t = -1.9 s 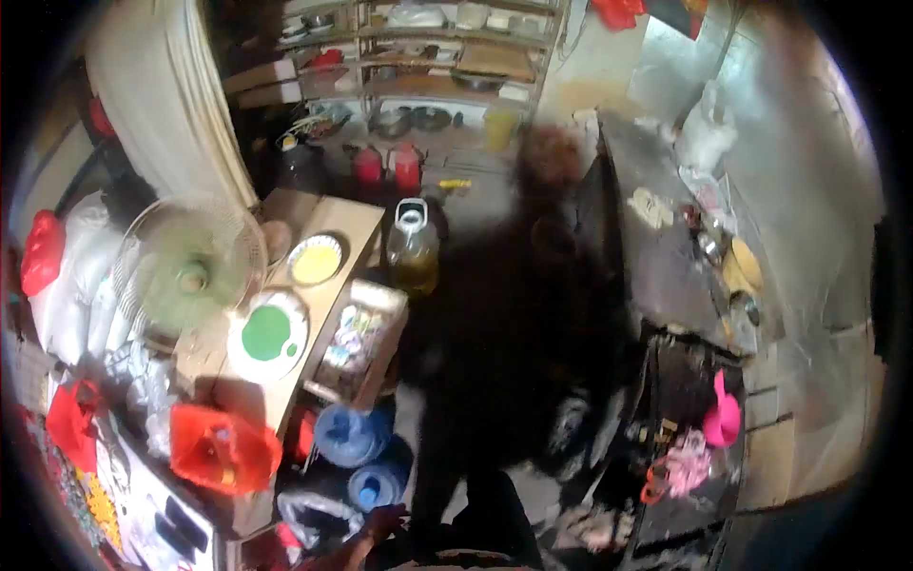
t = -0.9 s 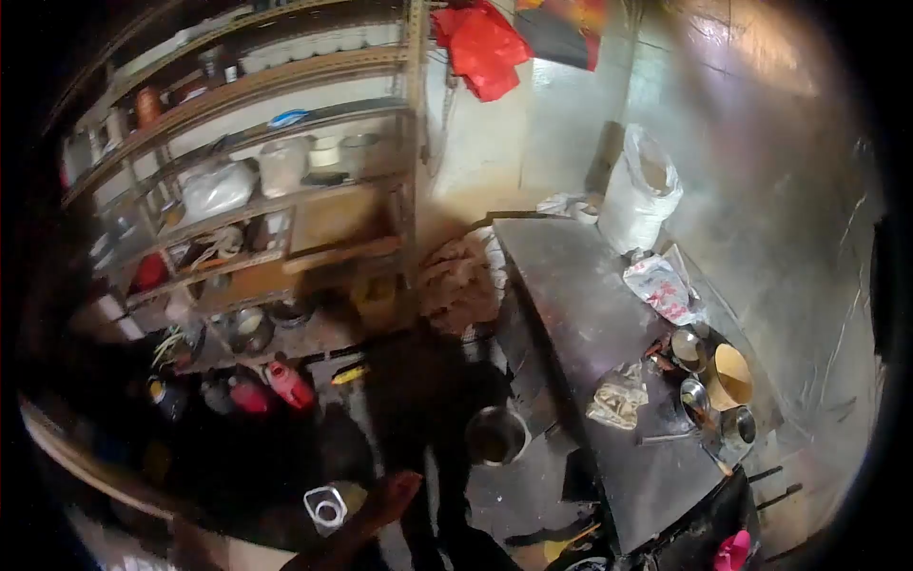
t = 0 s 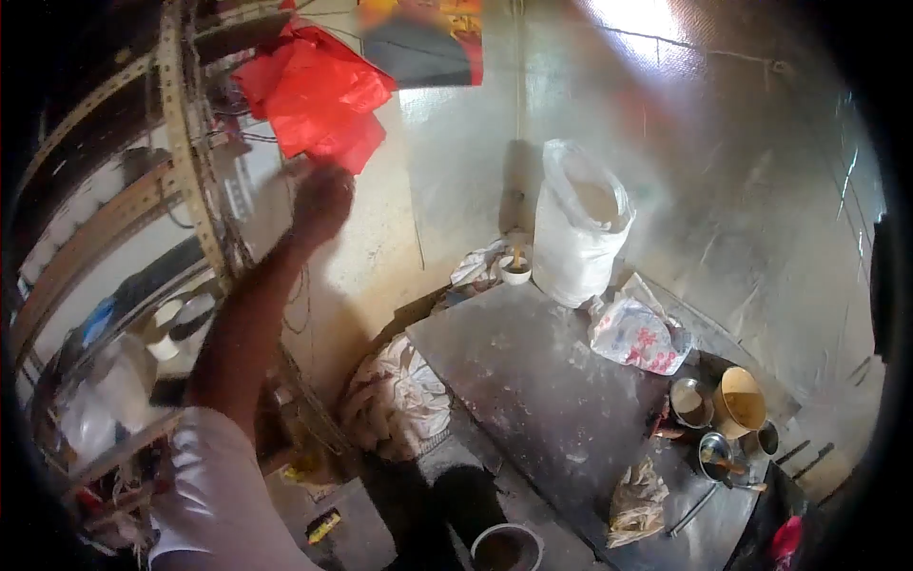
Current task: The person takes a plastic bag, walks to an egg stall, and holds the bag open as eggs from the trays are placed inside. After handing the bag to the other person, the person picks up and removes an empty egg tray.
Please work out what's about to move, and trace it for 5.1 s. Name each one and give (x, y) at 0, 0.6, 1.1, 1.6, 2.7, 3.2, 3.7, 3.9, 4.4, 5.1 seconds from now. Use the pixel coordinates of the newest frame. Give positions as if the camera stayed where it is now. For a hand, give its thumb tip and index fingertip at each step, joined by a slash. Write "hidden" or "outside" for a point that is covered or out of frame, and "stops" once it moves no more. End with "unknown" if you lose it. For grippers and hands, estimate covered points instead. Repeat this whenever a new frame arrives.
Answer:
red plastic bag: (320, 100) (316, 91) (312, 94) (437, 199) hidden hidden hidden hidden hidden hidden
left hand: (347, 185)/(345, 185) (299, 140)/(301, 120) (317, 130)/(317, 124) (493, 266)/(504, 250) unknown
right hand: (537, 518)/(538, 512) (521, 499)/(527, 499) (521, 507)/(527, 508) outside unknown

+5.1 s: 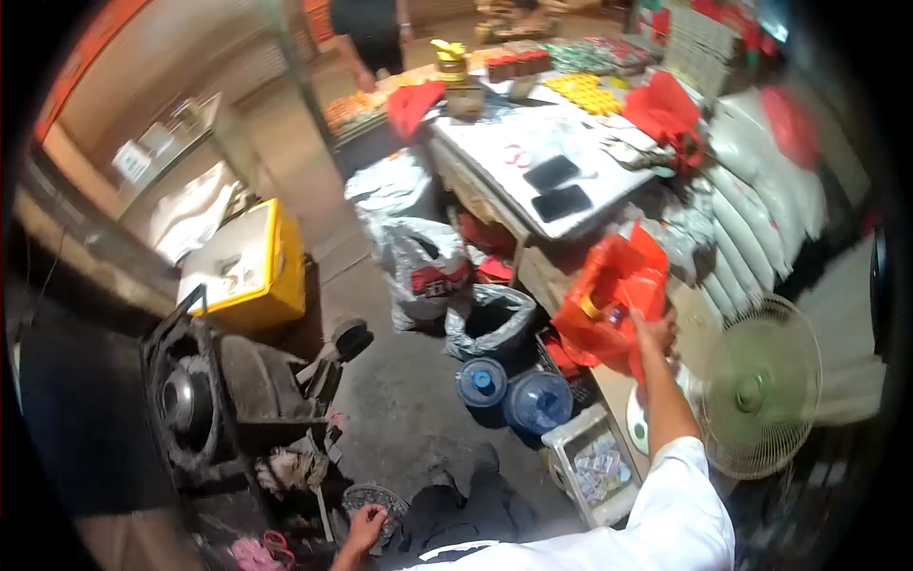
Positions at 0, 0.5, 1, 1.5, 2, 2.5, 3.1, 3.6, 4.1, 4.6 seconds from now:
red plastic bag: (625, 288) (545, 244) (305, 263) (270, 205) (264, 160) (262, 136) (325, 76) (338, 63) (323, 66) (322, 65)
left hand: (383, 510)/(383, 511) (352, 414)/(359, 411) (291, 274)/(294, 268) (265, 215)/(266, 213) (254, 170)/(254, 166) (256, 141)/(258, 139) (319, 76)/(325, 75) (331, 62)/(339, 64) (314, 60)/(324, 61) (315, 67)/(324, 59)
right hand: (634, 311)/(673, 308) (500, 269)/(506, 268) (302, 315)/(304, 296) (322, 219)/(329, 214) (334, 126)/(338, 135) (327, 88)/(325, 98) (340, 110)/(339, 120) (322, 171)/(319, 179) (331, 67)/(341, 74) (323, 65)/(326, 65)

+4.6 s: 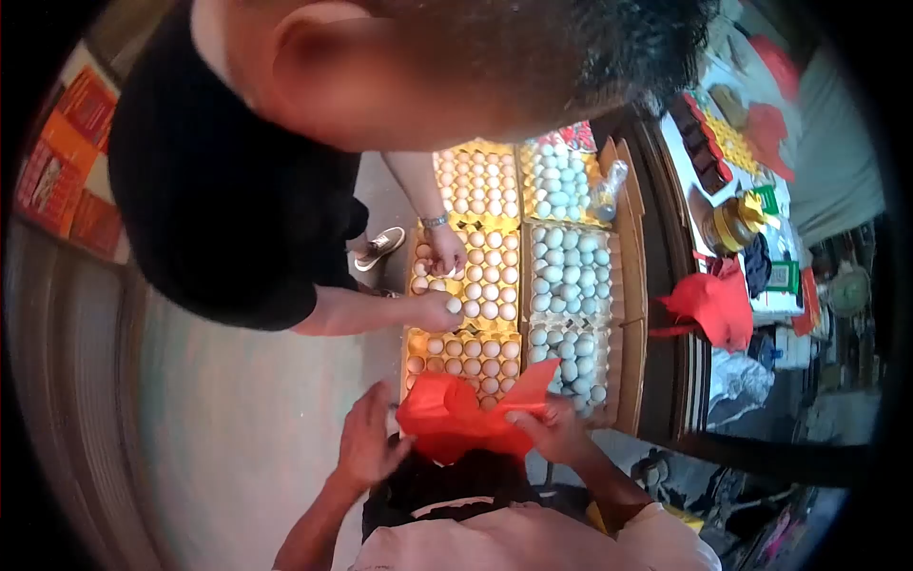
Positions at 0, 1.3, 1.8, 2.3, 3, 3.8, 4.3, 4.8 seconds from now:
red plastic bag: (468, 414) (374, 462) (296, 391) (308, 389) (319, 393) (318, 395) (318, 398) (320, 389)
left hand: (404, 425)/(387, 385) (339, 467)/(347, 458) (288, 343)/(286, 343) (264, 336)/(276, 330) (265, 354)/(277, 348) (265, 344)/(279, 343) (264, 350)/(280, 349) (265, 343)/(278, 336)
right hand: (511, 419)/(505, 408) (427, 459)/(420, 445) (285, 433)/(297, 437) (328, 465)/(344, 463) (350, 467)/(352, 470) (335, 468)/(355, 460) (347, 465)/(351, 467) (356, 471)/(358, 468)

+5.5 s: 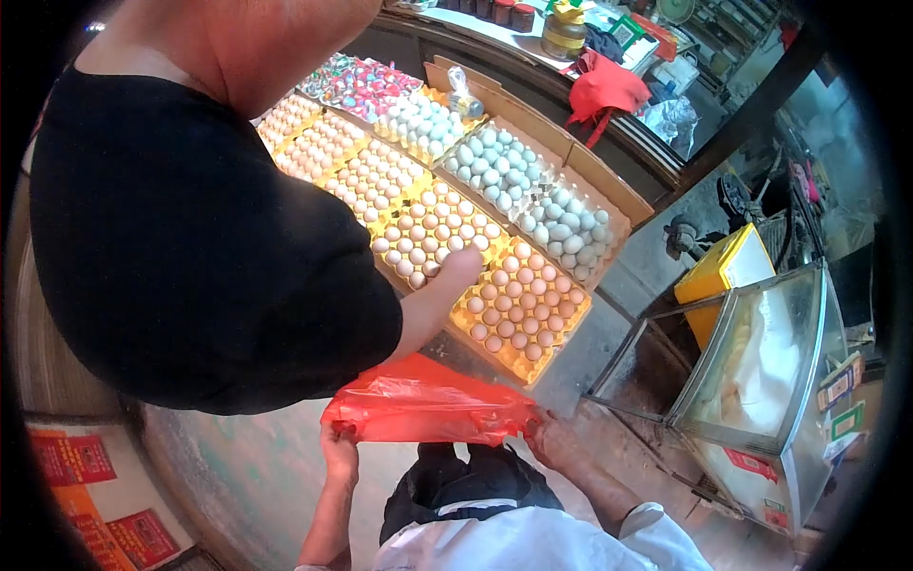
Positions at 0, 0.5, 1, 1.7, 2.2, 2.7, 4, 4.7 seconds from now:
red plastic bag: (428, 405) (439, 420) (445, 435) (443, 432) (441, 432) (438, 429) (428, 424) (440, 429)
left hand: (349, 426)/(346, 407) (355, 422)/(361, 408) (372, 443)/(385, 443) (392, 440)/(393, 442) (389, 443)/(390, 443) (388, 439)/(390, 440) (357, 445)/(370, 430) (381, 445)/(384, 434)

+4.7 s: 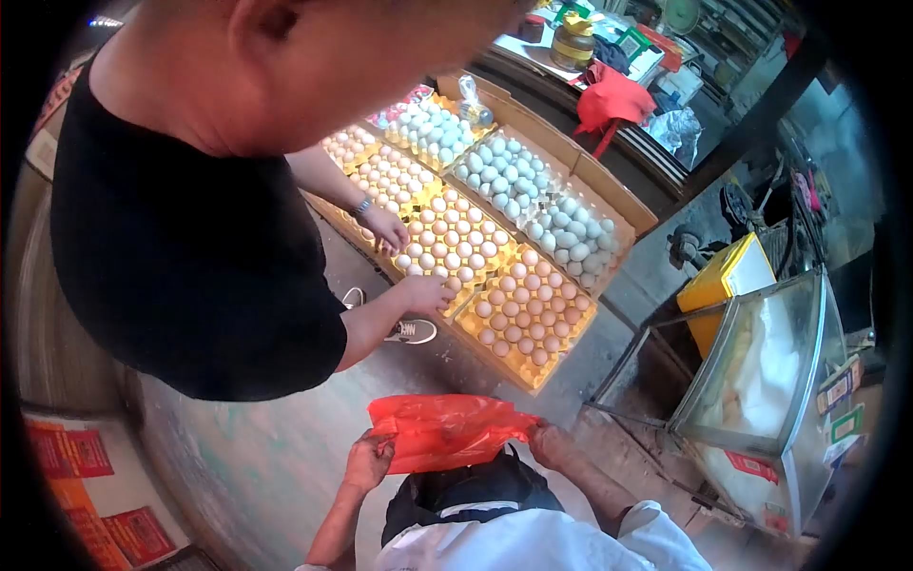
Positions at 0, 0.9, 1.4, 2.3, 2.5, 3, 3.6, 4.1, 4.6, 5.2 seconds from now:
red plastic bag: (448, 431) (502, 339) (547, 300) (542, 289) (547, 291) (547, 288) (537, 256) (373, 236) (338, 171) (354, 141)
left hand: (389, 446)/(392, 435) (431, 392)/(438, 372) (495, 371)/(481, 346) (496, 356)/(485, 340) (499, 351)/(490, 333) (508, 347)/(498, 324) (480, 328)/(479, 293) (327, 330)/(324, 291) (278, 221)/(274, 198) (301, 180)/(305, 166)
right hand: (533, 437)/(531, 429) (620, 311)/(609, 305) (633, 237)/(624, 224) (594, 224)/(577, 207) (593, 234)/(578, 220) (591, 239)/(577, 228) (591, 201)/(577, 183) (459, 177)/(440, 143) (432, 145)/(429, 110) (424, 147)/(429, 124)

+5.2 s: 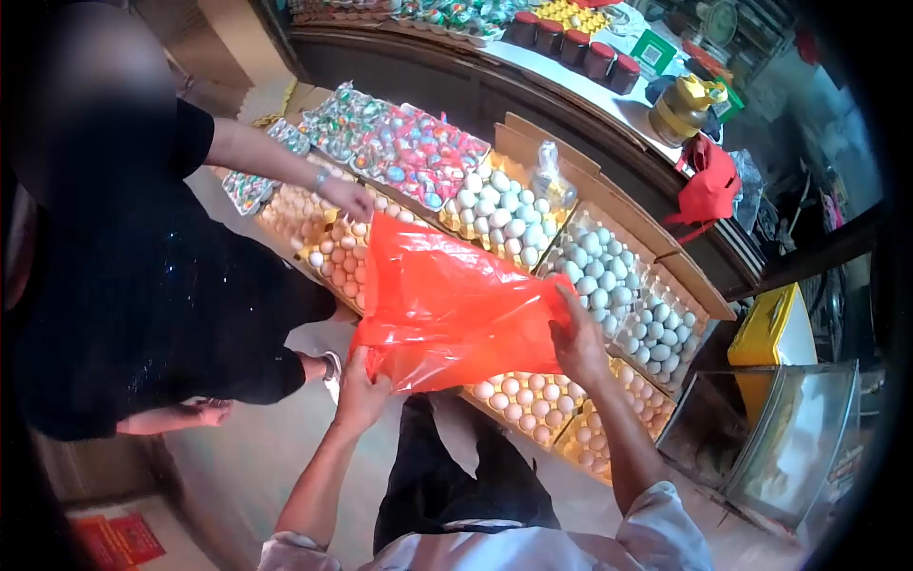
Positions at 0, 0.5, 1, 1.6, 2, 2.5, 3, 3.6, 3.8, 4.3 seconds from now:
red plastic bag: (454, 311) (434, 280) (450, 287) (470, 296) (474, 294) (472, 295) (478, 294) (476, 288) (474, 285) (459, 269)
white eggs: hidden hidden hidden (559, 417) (568, 402) (576, 413) (581, 389) (580, 387) (559, 357) hidden
left hand: (383, 373)/(380, 345) (381, 317)/(387, 280) (400, 333)/(399, 290) (413, 322)/(412, 304) (420, 325)/(419, 307) (414, 321)/(415, 301) (420, 317)/(419, 297) (415, 307)/(414, 282) (417, 311)/(414, 280) (388, 301)/(389, 265)
right hand: (558, 324)/(562, 286) (447, 301)/(448, 274) (484, 293)/(491, 284) (551, 420)/(569, 418) (565, 397)/(579, 403) (581, 414)/(582, 412) (573, 393)/(586, 384) (576, 397)/(586, 387) (549, 362)/(558, 350) (447, 287)/(452, 270)

